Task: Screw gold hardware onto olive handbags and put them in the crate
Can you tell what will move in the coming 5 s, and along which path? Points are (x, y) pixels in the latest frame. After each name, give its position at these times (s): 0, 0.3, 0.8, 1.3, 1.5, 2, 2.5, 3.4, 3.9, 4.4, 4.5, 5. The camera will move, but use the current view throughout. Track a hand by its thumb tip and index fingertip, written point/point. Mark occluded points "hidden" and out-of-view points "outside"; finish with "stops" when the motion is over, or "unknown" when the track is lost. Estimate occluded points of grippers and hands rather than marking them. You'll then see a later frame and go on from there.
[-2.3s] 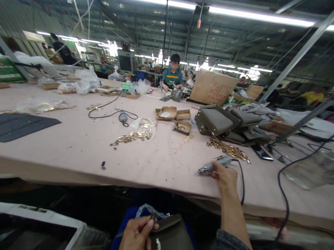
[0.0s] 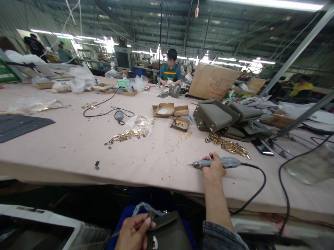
grey electric screwdriver: (217, 163) (218, 164) (218, 165) (218, 165) (221, 166) (189, 195) (182, 198) (207, 171) (216, 163) stops
olive handbag: (167, 233) (167, 233) (167, 233) (166, 234) (167, 235) outside outside (167, 237) stops
right hand: (215, 151)/(217, 157) (215, 152)/(217, 157) (214, 154)/(217, 157) (214, 153)/(217, 157) (217, 155)/(219, 157) (176, 183)/(182, 185) (169, 186)/(175, 188) unknown

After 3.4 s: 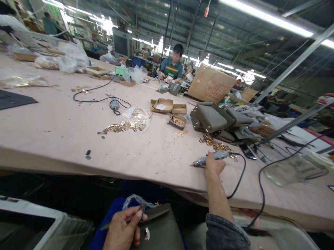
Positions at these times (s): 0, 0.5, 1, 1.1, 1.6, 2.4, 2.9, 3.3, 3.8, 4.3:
grey electric screwdriver: (202, 169) (209, 162) stops

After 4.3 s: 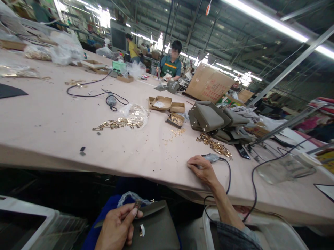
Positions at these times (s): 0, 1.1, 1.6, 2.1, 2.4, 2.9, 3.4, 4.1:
olive handbag: (153, 225) hidden hidden (127, 226) (130, 242) (136, 238) (136, 239) (137, 241)
small gold hardware plate: hidden hidden hidden (131, 144) (140, 201) (138, 206) stops
right hand: (189, 165)/(188, 165) (170, 150)/(170, 145) unknown

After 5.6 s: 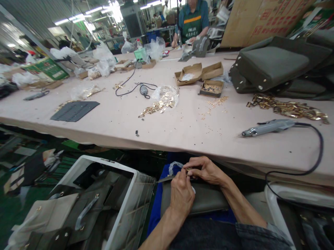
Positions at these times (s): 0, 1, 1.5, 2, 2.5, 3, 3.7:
left hand: (186, 176)/(191, 172) (188, 179)/(184, 165) (188, 179)/(186, 165) (191, 177)/(196, 171) (192, 174)/(195, 175) stops
right hand: (188, 173)/(184, 170) (192, 170)/(187, 168) (194, 171)/(190, 169) (195, 171)/(191, 167) (193, 173)/(190, 169) stops

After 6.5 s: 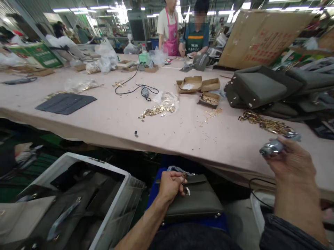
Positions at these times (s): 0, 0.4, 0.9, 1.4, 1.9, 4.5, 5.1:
grey electric screwdriver: (278, 145) (253, 149) (222, 164) (220, 169) (217, 169) (259, 142) (254, 140)
olive handbag: (192, 197) (194, 198) (192, 201) (190, 201) (190, 201) hidden (197, 186)
right hand: (275, 142)/(282, 141) (244, 152)/(245, 147) (214, 165)/(221, 152) (203, 167)/(217, 156) (200, 168)/(214, 157) (264, 141)/(263, 135) (261, 130)/(260, 131)

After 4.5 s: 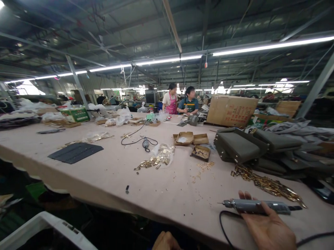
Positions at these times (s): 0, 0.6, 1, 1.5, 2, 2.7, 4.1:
grey electric screwdriver: (257, 207) (251, 202) (243, 194) (245, 197) (246, 199) (247, 201) (258, 224)
right hand: (257, 205)/(255, 197) (251, 191)/(251, 191) (238, 178)/(243, 184) (238, 181)/(244, 189) (240, 184)/(247, 190) (240, 185)/(247, 191) (247, 204)/(253, 209)

